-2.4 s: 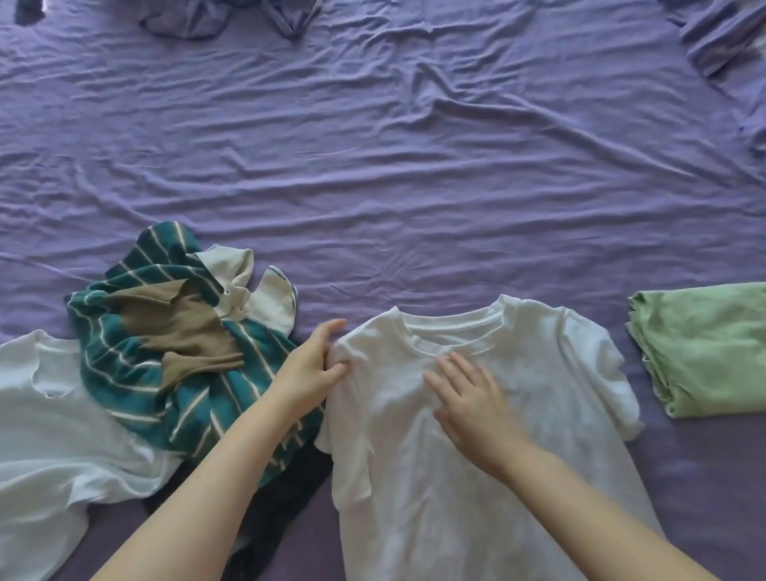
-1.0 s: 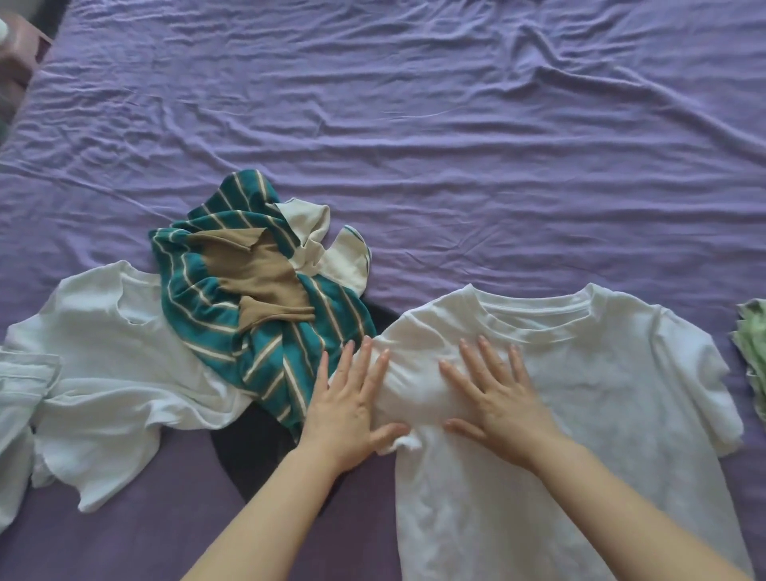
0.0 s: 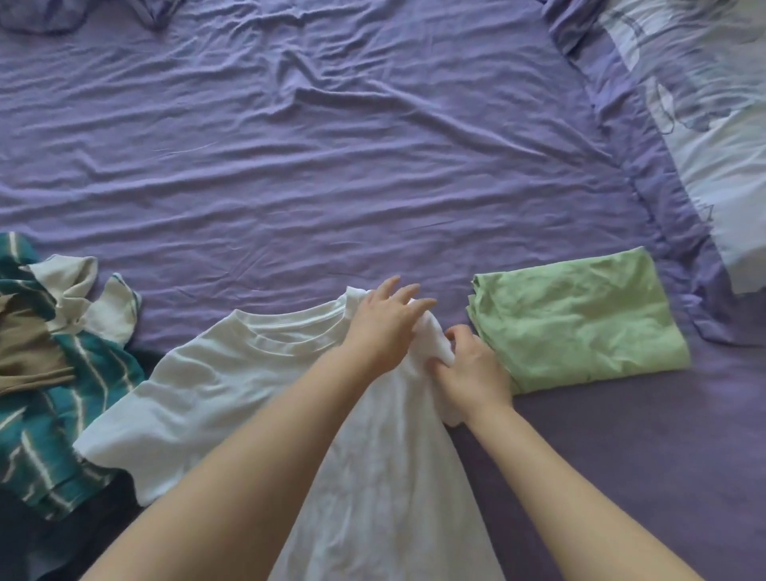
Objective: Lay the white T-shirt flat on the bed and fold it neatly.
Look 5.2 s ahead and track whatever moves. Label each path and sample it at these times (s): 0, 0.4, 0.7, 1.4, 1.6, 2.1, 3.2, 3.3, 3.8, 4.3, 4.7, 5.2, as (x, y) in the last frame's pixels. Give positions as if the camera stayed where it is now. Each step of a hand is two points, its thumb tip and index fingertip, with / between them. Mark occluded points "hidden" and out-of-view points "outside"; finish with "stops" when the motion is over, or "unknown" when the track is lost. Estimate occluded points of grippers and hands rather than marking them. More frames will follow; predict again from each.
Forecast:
white T-shirt: (341, 461) (354, 456) (344, 467) (340, 464) (345, 463) (358, 462) (320, 460) (321, 461) (340, 511) (339, 533) (309, 572) (315, 559)
left hand: (412, 322)/(432, 290) (418, 342)/(437, 339) (442, 388)/(438, 354) (431, 335)/(422, 333) (459, 311)/(456, 313) (493, 317)/(497, 296) (462, 368)/(432, 301) (462, 372)/(432, 299) (380, 529)/(359, 469) outside outside outside
right hand: (436, 354)/(448, 338) (434, 433)/(413, 379) (438, 445)/(408, 414) (421, 418)/(438, 423) (433, 410)/(452, 411) (513, 401)/(510, 423) (509, 313)/(497, 299) (487, 339)/(469, 318) (451, 509)/(437, 482) outside outside outside

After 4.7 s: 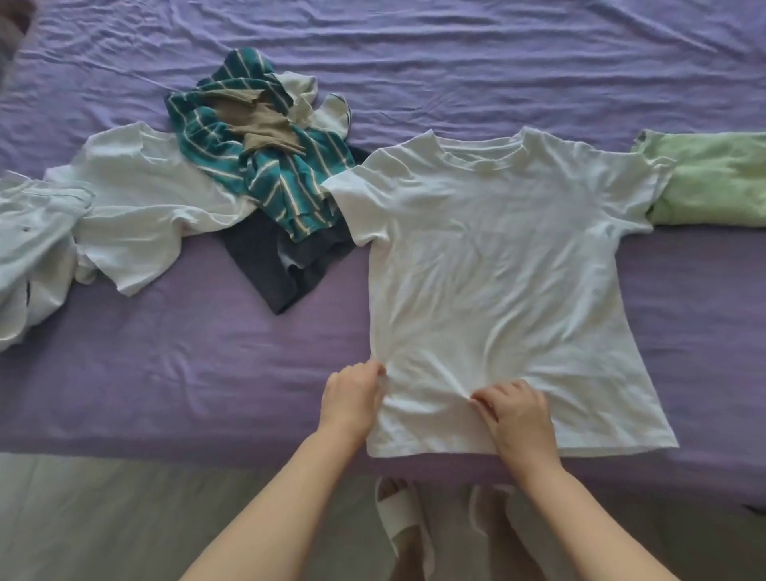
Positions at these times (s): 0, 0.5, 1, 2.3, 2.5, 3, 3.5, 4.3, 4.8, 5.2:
white T-shirt: (497, 287) (496, 288) (497, 304) (496, 302) (500, 298) (507, 300) (490, 289) (522, 248) (555, 225) (522, 239)
left hand: (377, 372)/(380, 359) (389, 418)/(371, 377) (391, 475)/(391, 427) (562, 465)/(559, 435) (590, 481)/(589, 482) (619, 408)/(600, 410) (563, 301)/(586, 260) (629, 168)/(635, 159) (667, 159)/(678, 154) (557, 181)/(577, 175)
right hand: (473, 398)/(476, 406) (536, 470)/(536, 435) (553, 486)/(558, 470) (644, 436)/(651, 416) (640, 441)/(650, 438) (633, 396)/(636, 368) (629, 298)/(637, 298) (623, 229)/(632, 225) (659, 211)/(655, 219) (593, 248)/(588, 243)

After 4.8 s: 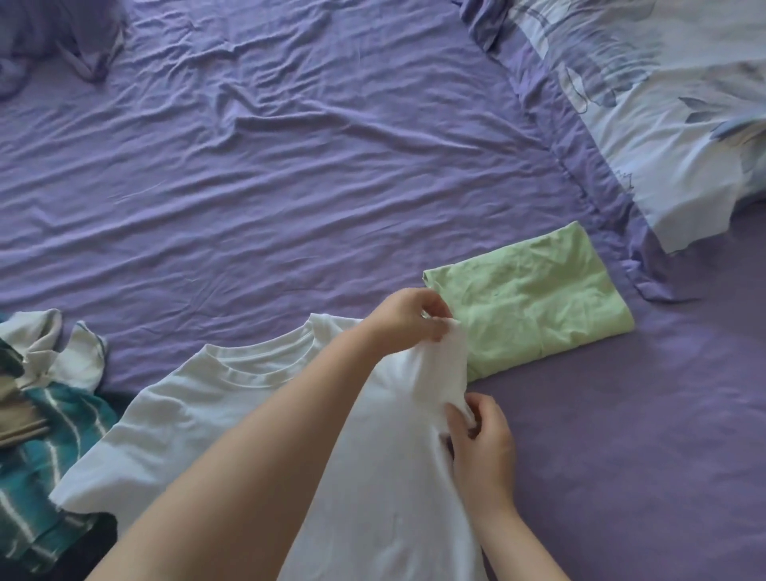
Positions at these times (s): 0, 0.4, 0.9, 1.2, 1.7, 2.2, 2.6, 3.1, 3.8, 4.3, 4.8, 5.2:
white T-shirt: (329, 479) (311, 485) (312, 491) (283, 500) (256, 506) (211, 526) (278, 504) (315, 522) (320, 557) (319, 568) (296, 549) (289, 503)
left hand: (441, 329)/(449, 324) (346, 371)/(367, 354) (296, 417)/(300, 378) (199, 452)/(203, 417) (95, 462)/(91, 459) (86, 440)/(105, 432) (184, 471)/(185, 421) outside/(270, 514) outside outside outside (221, 573)/(220, 567)
right hand: (448, 405)/(452, 405) (398, 463)/(394, 452) (350, 402)/(361, 383) (268, 447)/(302, 429) (144, 490)/(145, 440) (165, 458)/(175, 417) (206, 481)/(217, 438) outside/(300, 542) outside outside outside (372, 475)/(366, 470)

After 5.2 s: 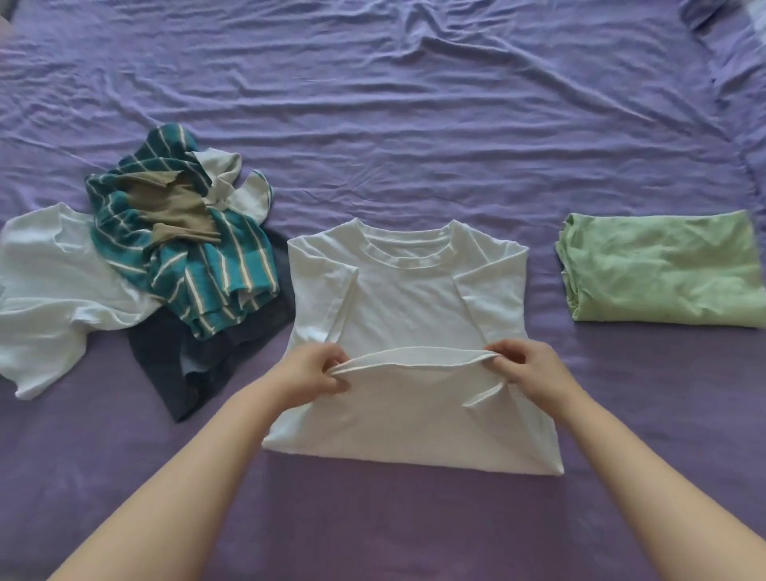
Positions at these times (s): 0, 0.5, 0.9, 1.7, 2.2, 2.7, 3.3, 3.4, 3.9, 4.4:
white T-shirt: (410, 353) (416, 328) (414, 309) (412, 309) (415, 312) (416, 307) (415, 435) (412, 446) stops
left hand: (344, 383)/(348, 376) (341, 283)/(349, 278) (360, 256)/(351, 233) (405, 308)/(408, 283) (414, 402)/(415, 364) (367, 396)/(367, 384) (334, 566)/(341, 546) outside/(344, 569) (476, 568)/(483, 539) outside/(539, 513)
right hand: (485, 357)/(479, 353) (478, 280)/(473, 286) (467, 253)/(483, 233) (456, 299)/(458, 279) (447, 399)/(443, 367) (462, 382)/(461, 386) (452, 558)/(452, 559) (451, 575)/(452, 580) (498, 492)/(474, 454) (512, 408)/(502, 356)

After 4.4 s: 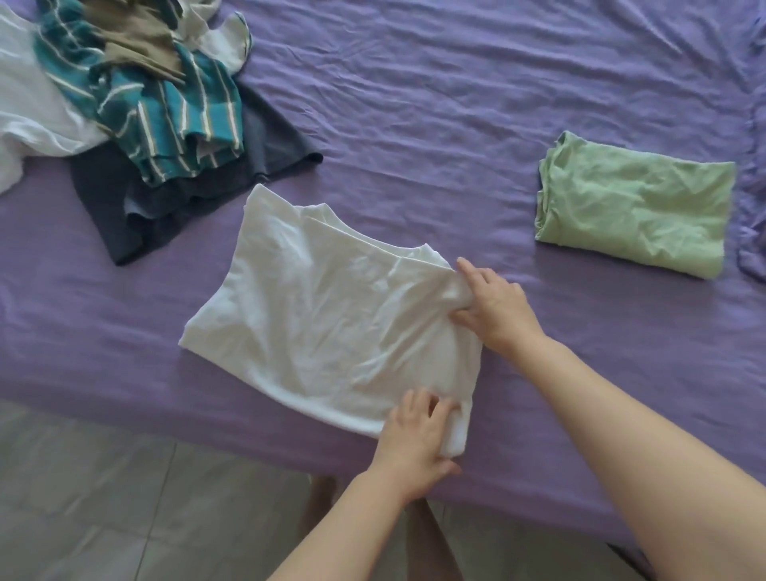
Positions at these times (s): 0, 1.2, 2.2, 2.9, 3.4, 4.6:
white T-shirt: (347, 326) (327, 315) (312, 305) (310, 312) (384, 283) (592, 213)
left hand: (458, 464)/(455, 404) (283, 351)/(254, 319) (258, 302)/(276, 275) (267, 275)/(222, 234) (351, 222)/(346, 215) (645, 190)/(625, 154)
right hand: (454, 310)/(458, 262) (328, 288)/(288, 267) (282, 293)/(300, 257) (325, 307)/(338, 263) (433, 253)/(435, 206) (660, 187)/(653, 160)

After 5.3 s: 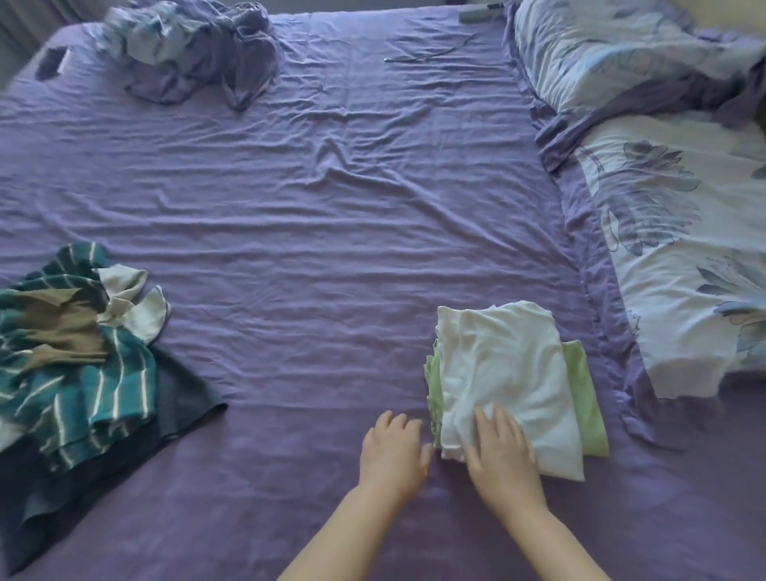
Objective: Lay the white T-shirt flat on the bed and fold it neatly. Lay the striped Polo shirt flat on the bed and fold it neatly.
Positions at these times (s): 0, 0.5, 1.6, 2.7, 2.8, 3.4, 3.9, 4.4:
left hand: (429, 437)/(421, 424) (146, 465)/(157, 465) (19, 430)/(40, 435) unknown
right hand: (464, 440)/(473, 411) (220, 487)/(222, 453) (0, 249)/outside unknown

